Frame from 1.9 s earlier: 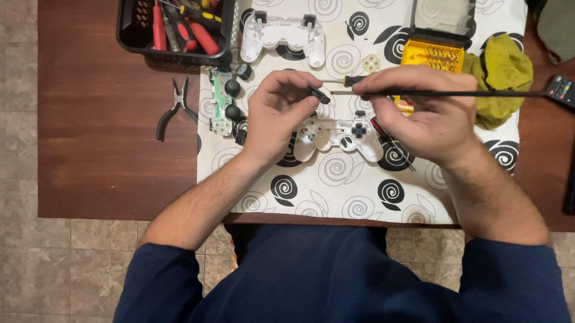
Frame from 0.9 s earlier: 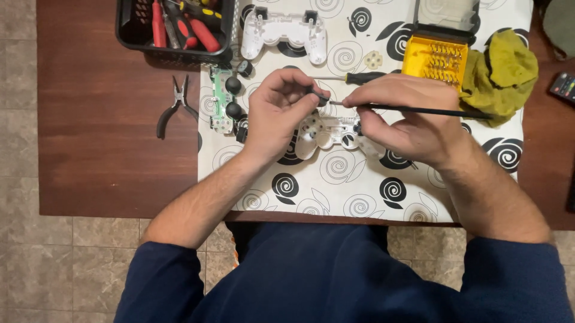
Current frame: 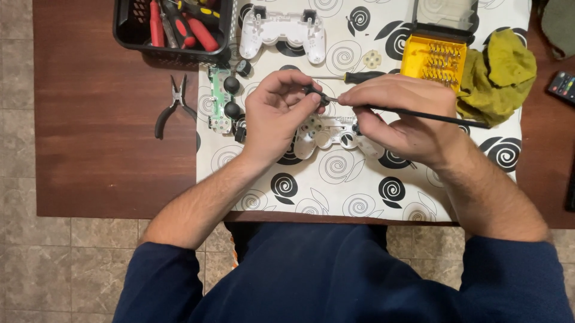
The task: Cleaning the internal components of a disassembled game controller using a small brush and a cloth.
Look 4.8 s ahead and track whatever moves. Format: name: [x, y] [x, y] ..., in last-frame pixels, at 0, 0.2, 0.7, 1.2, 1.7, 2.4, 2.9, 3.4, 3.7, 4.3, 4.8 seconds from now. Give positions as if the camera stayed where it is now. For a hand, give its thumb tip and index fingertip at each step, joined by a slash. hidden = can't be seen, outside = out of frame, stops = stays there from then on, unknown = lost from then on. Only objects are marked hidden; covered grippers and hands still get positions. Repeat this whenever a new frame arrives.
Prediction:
thin black brush: [411, 113] [411, 110] [421, 99] [402, 110] [409, 111] [389, 119] [396, 107] [397, 105] [394, 110] [414, 94] [404, 101]
left hand: [317, 97]/[310, 83] [319, 99]/[310, 83] [320, 98]/[313, 81] [324, 106]/[321, 76] [325, 107]/[325, 78] [323, 110]/[328, 82] [325, 109]/[328, 83] [325, 108]/[328, 82] [326, 109]/[328, 83] [327, 109]/[326, 80] [326, 107]/[324, 81]
right hand: [355, 103]/[344, 99] [356, 101]/[346, 98] [367, 97]/[356, 91] [351, 100]/[346, 97] [350, 102]/[344, 94] [341, 114]/[333, 108] [351, 100]/[342, 98] [349, 100]/[340, 96] [345, 103]/[337, 100] [360, 93]/[350, 92] [353, 96]/[345, 93]

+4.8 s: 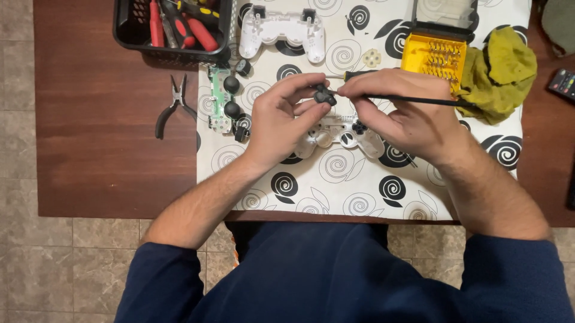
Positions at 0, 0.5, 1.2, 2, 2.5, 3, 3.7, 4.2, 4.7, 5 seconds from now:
thin black brush: [404, 99] [407, 100] [399, 106] [398, 104] [399, 103] [396, 106] [411, 96] [404, 92] [396, 77] [360, 86]
right hand: [353, 94]/[345, 91] [356, 95]/[348, 91] [348, 99]/[341, 95] [350, 92]/[344, 91] [356, 92]/[348, 94] [352, 94]/[342, 95] [361, 91]/[351, 92] [361, 89]/[352, 87] [386, 79]/[364, 79] [327, 116]/[334, 92]

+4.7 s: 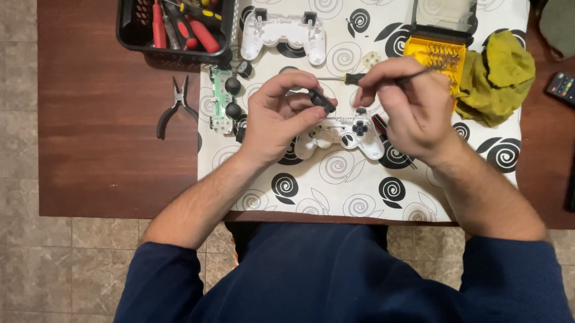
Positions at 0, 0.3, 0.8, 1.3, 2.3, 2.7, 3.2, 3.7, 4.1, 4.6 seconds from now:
small black controller part: [322, 100] [326, 103] [329, 98] [330, 98] [333, 103] [335, 105] [336, 104] [331, 102] [330, 112] [331, 109]
thin black brush: [395, 80] [360, 88] [373, 81] [381, 84] [374, 78] [377, 77] [379, 74] [371, 81] [369, 81] [373, 79]
left hand: [324, 112]/[315, 84] [329, 117]/[317, 87] [308, 89]/[312, 81] [328, 109]/[319, 87] [321, 106]/[313, 91] [322, 112]/[316, 97] [323, 111]/[318, 97] [323, 107]/[329, 101] [322, 109]/[331, 107] [319, 107]/[328, 106]
right hand: [385, 82]/[364, 81] [327, 118]/[334, 94] [339, 101]/[344, 92] [336, 108]/[346, 91] [344, 104]/[340, 95] [345, 104]/[342, 99] [345, 102]/[342, 98] [341, 101]/[338, 94] [341, 106]/[338, 102] [341, 108]/[338, 102]

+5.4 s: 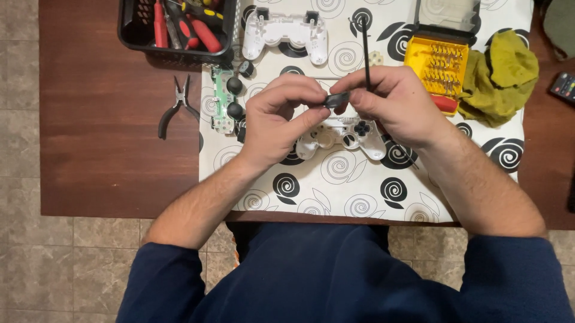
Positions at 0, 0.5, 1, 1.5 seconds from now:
small black controller part: [337, 100] [334, 99] [322, 88] [314, 79]
thin black brush: [367, 70] [371, 74] [396, 36] [355, 92]
left hand: [328, 109]/[322, 93] [320, 98]/[315, 80] [318, 98]/[313, 83] [310, 87]/[305, 76]
right hand: [345, 93]/[333, 85] [343, 100]/[341, 85] [373, 53]/[350, 60] [343, 95]/[341, 86]

